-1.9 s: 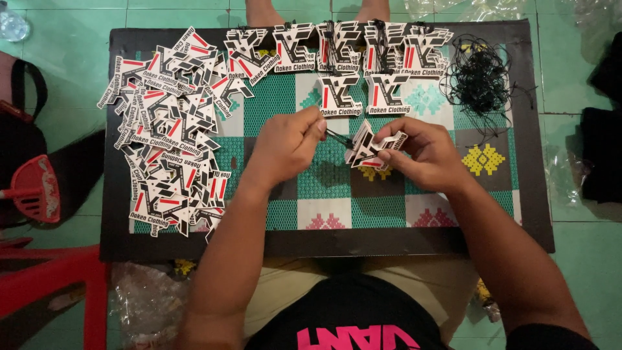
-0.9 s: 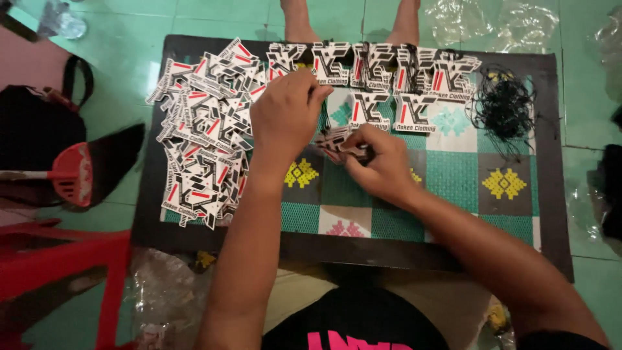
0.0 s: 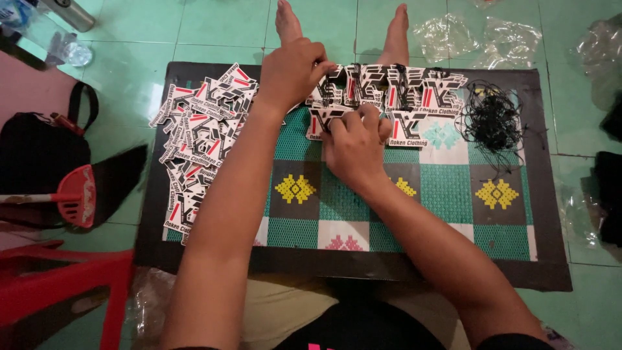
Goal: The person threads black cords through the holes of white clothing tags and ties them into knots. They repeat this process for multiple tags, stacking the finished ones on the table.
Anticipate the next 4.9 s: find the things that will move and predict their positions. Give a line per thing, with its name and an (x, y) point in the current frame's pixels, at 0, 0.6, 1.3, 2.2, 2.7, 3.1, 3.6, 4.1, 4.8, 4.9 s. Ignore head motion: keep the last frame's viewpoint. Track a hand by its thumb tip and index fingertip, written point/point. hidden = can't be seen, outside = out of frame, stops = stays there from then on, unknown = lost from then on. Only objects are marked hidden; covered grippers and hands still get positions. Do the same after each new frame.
left hand: (336, 65)/(321, 69) (338, 68)/(324, 72) (328, 69)/(312, 77) (344, 65)/(332, 57) (346, 52)/(340, 42) (345, 50)/(341, 41) (349, 33)/(349, 36) (283, 138)/(279, 121) (238, 230)/(224, 215) (233, 231)/(224, 218)
right hand: (327, 132)/(336, 131) (337, 152)/(305, 129) (333, 147)/(309, 129) (341, 148)/(317, 129) (336, 147)/(316, 131) (336, 146)/(317, 131) (337, 150)/(315, 132) (311, 168)/(306, 158) (290, 208)/(282, 192) (290, 208)/(282, 193)

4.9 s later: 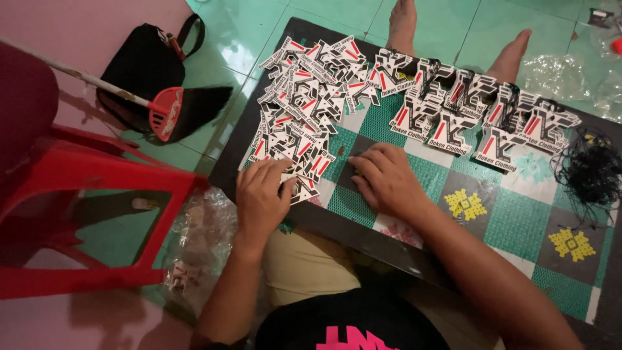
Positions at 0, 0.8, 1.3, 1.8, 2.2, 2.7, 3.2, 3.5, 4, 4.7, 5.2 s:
white clothing tag with red and black logo: (302, 188) (303, 187) (310, 185) (338, 211) (457, 179) (478, 179) (479, 181) (481, 182) (476, 174) (474, 166) (475, 169)
thin black cord: hidden hidden hidden hidden (564, 188) (554, 214) (593, 215) outside (523, 179) (506, 175) (503, 178)
left hand: (294, 178)/(291, 163) (311, 190)/(300, 176) (315, 190)/(306, 167) (347, 213)/(344, 211) (469, 193)/(466, 178) (492, 190)/(490, 177) (497, 188)/(491, 181) (496, 188)/(491, 180) (488, 178)/(485, 167) (488, 166)/(481, 157) (486, 169)/(487, 156)
right hand: (352, 176)/(351, 160) (351, 178)/(349, 161) (333, 202)/(335, 178) (420, 191)/(420, 186) (569, 202)/(579, 187) (551, 214)/(559, 214) (606, 218)/(608, 214) outside (534, 181)/(534, 174) (515, 175)/(520, 170) (509, 176)/(514, 174)

